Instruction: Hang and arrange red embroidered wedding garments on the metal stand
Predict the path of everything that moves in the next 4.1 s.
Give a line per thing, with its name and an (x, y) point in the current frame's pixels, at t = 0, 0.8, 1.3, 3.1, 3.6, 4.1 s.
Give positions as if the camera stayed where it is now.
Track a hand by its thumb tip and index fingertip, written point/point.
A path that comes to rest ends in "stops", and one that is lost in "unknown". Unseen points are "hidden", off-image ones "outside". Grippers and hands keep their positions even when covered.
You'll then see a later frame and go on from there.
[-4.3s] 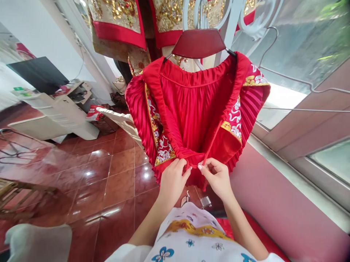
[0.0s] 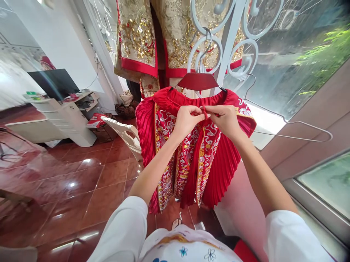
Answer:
red pleated embroidered skirt: (192, 147) (192, 148) (192, 148) (193, 151) (179, 147) (188, 151)
left hand: (212, 115)/(204, 118) (188, 117)/(188, 118) (192, 116)/(189, 114) (153, 107)/(155, 111) (119, 88)/(126, 86) (138, 109)/(142, 100)
right hand: (207, 112)/(199, 112) (216, 114)/(216, 112) (216, 116)/(218, 114) (211, 79)/(219, 94) (201, 85)/(213, 97) (219, 84)/(219, 88)

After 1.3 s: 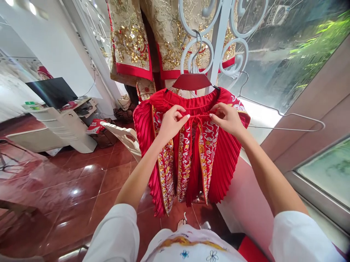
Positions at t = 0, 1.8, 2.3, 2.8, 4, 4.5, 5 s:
red pleated embroidered skirt: (190, 147) (192, 149) (178, 146) (187, 149) (189, 149) (188, 147) (186, 145)
left hand: (189, 116)/(185, 114) (150, 109)/(152, 113) (116, 93)/(123, 91) (136, 112)/(139, 103) (189, 149)/(180, 136) (176, 148)/(179, 146) (177, 147)/(177, 145)
right hand: (212, 114)/(214, 112) (204, 78)/(213, 93) (195, 85)/(207, 96) (212, 83)/(213, 87) (226, 96)/(225, 108) (211, 133)/(209, 128) (199, 160)/(199, 152)

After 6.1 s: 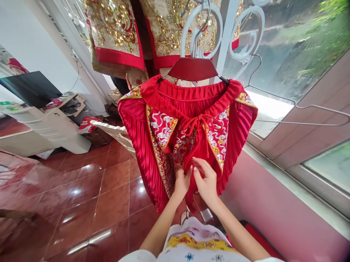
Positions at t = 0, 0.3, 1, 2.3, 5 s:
red pleated embroidered skirt: (187, 142) (186, 142) (186, 142) (188, 153) (182, 153)
left hand: (191, 168)/(192, 167) (190, 177)/(191, 179) (191, 175)/(194, 176) (184, 98)/(182, 99) (143, 96)/(140, 104)
right hand: (197, 169)/(191, 161) (189, 174)/(188, 177) (196, 157)/(196, 160) (212, 90)/(208, 94) (255, 95)/(252, 100)

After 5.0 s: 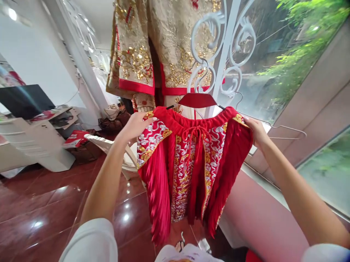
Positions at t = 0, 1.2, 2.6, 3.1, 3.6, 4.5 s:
red pleated embroidered skirt: (191, 164) hidden (193, 150) stops
red embroidered jacket: hidden hidden outside outside outside (155, 143)

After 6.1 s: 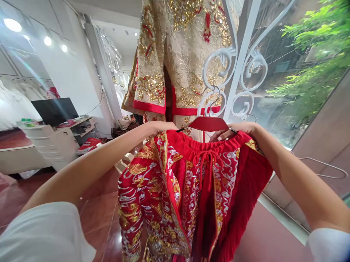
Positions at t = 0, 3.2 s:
red embroidered jacket: (153, 196) (158, 181)
left hand: (180, 134)/(175, 136) (230, 131)/(226, 129)
right hand: (220, 140)/(221, 145) (224, 128)/(226, 133)

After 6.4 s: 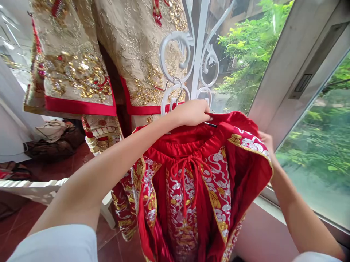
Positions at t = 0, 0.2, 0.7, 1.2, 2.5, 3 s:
red embroidered jacket: (197, 164) (201, 166) (224, 161) (183, 192) (189, 226) (191, 222)
left hand: (208, 118)/(205, 124) (217, 123)/(209, 125) (219, 125)/(220, 119) (201, 120)/(215, 122) (162, 180)/(155, 153) (150, 172)/(143, 194)
right hand: (249, 129)/(251, 128) (255, 135)/(254, 132) (316, 124)/(293, 114) (221, 169)/(220, 152) (227, 156)/(224, 146) (178, 127)/(179, 114)

